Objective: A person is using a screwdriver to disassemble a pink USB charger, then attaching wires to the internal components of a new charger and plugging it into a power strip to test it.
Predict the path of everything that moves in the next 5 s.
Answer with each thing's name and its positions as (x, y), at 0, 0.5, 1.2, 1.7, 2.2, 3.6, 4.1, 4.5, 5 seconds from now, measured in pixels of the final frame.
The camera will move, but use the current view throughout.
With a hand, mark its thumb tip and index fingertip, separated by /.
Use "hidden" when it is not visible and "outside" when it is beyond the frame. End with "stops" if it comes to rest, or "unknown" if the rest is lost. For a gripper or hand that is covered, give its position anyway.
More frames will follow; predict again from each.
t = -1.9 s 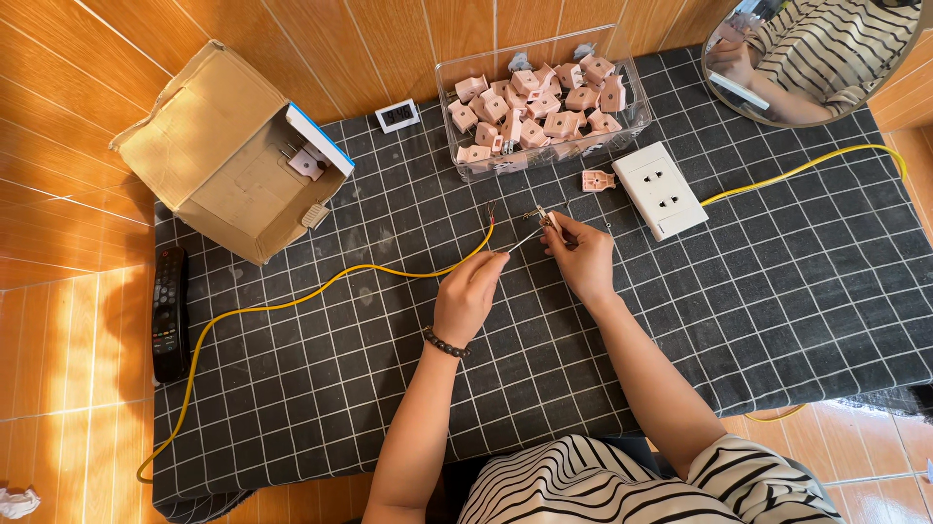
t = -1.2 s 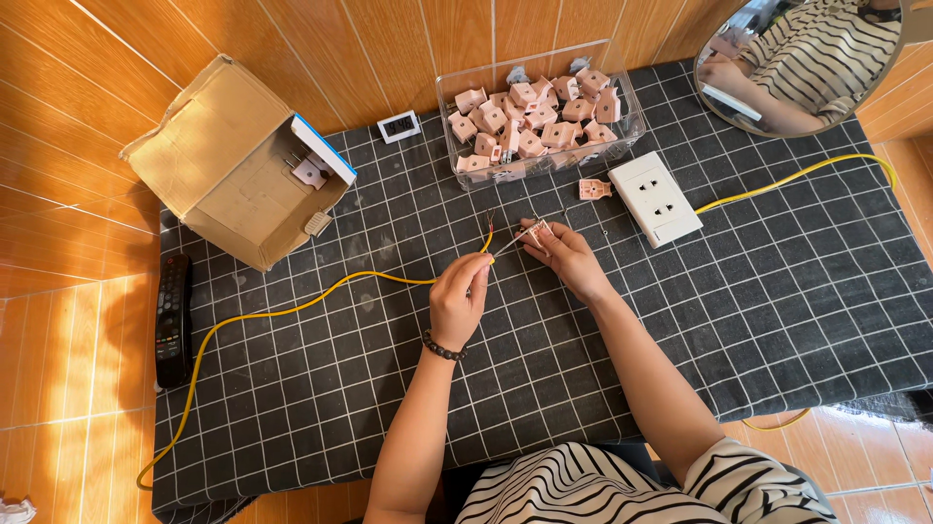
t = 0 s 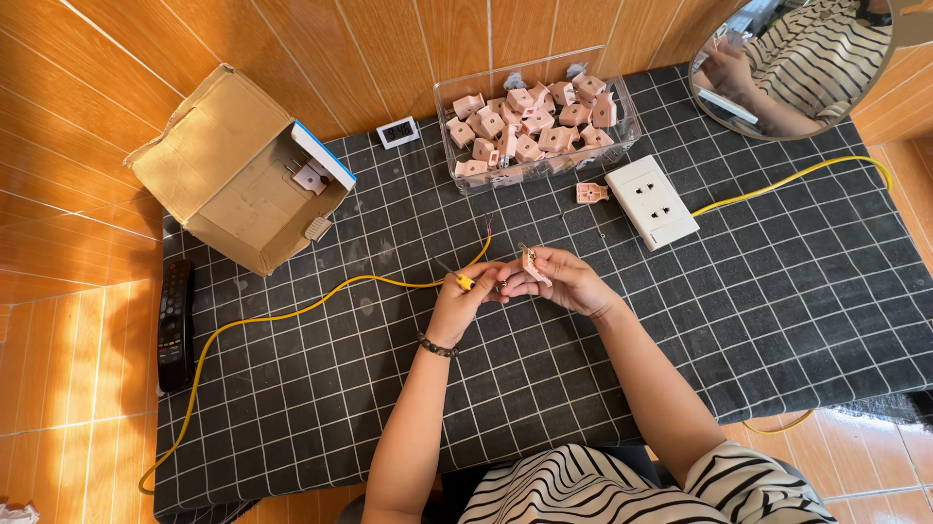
yellow-handled screwdriver: (461, 278) (471, 277) (492, 281) (498, 287) (478, 274) (490, 265) stops
pink plug half with metal prongs: (534, 266) (538, 255) (519, 272) (517, 278) (525, 265) (544, 235) stops
left hand: (496, 267)/(509, 265) (501, 279)/(502, 269) (495, 276)/(502, 274) (492, 281)/(503, 278) (479, 272)/(487, 259) (480, 268)/(478, 270) (484, 267)/(490, 260) stops
right hand: (534, 258)/(512, 266) (543, 247)/(525, 255) (517, 271)/(509, 275) (512, 282)/(504, 281) (520, 266)/(515, 264) (534, 239)/(537, 223) stops

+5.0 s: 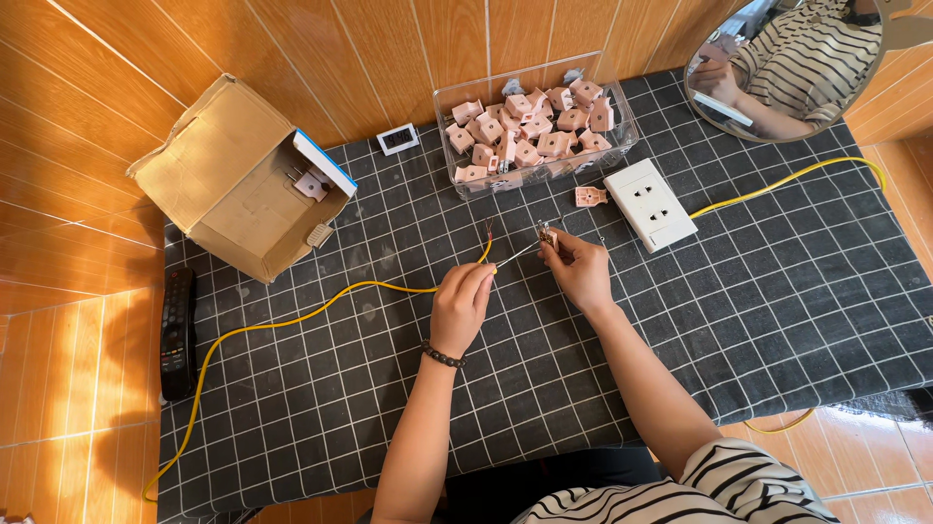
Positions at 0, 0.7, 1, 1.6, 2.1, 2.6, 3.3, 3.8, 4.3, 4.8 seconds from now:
yellow-handled screwdriver: (499, 265) (491, 258) (487, 261) (483, 262) hidden hidden (473, 285) stops
pink plug half with metal prongs: (550, 239) (574, 225) (570, 222) (564, 224) (534, 254) (520, 273) (524, 256) (514, 261) (510, 273) (539, 245)
pink plug cover half: (589, 196) (580, 203) (561, 212) (555, 221) (515, 250) (501, 272) (497, 277) (496, 273) (503, 276) (534, 248)
left hand: (490, 276)/(495, 265) (483, 271)/(484, 264) (488, 277)/(493, 273) (486, 281)/(488, 272) (514, 285)/(495, 249) (514, 288)/(496, 256) (515, 291)/(484, 256) (512, 288)/(486, 257) (517, 289)/(501, 261) (521, 291)/(501, 259)
right hand: (544, 243)/(545, 228) (567, 224)/(578, 232) (564, 227)/(572, 238) (562, 232)/(568, 234) (530, 248)/(523, 257) (515, 268)/(510, 274) (520, 255)/(512, 254) (526, 250)/(506, 256) (518, 259)/(501, 270) (532, 250)/(530, 243)

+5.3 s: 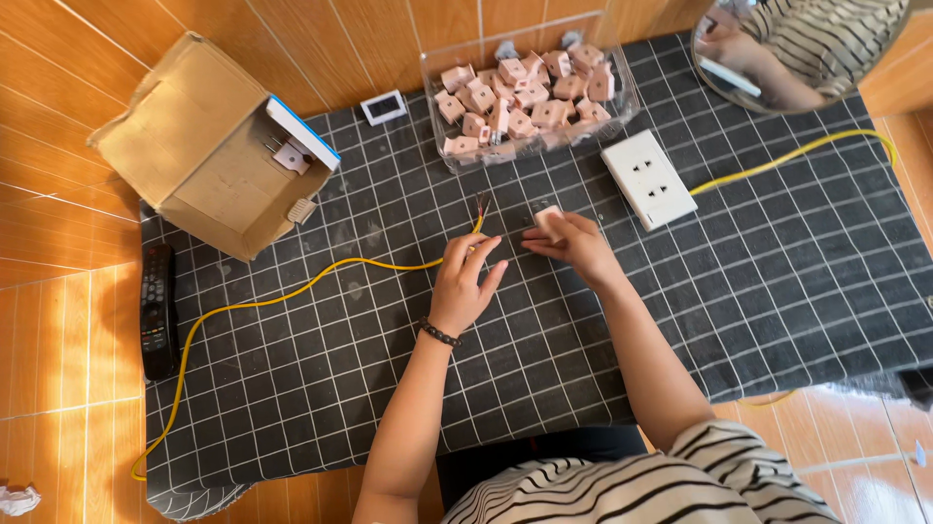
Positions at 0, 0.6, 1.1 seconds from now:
pink plug half with metal prongs: (550, 223) (530, 235) (557, 209)
pink plug cover half: (547, 226) (529, 239) (558, 214)
left hand: (503, 261)/(499, 240) (481, 258)/(489, 250) (516, 276)/(525, 250)
right hand: (552, 213)/(540, 220) (531, 224)/(515, 232) (562, 202)/(546, 208)

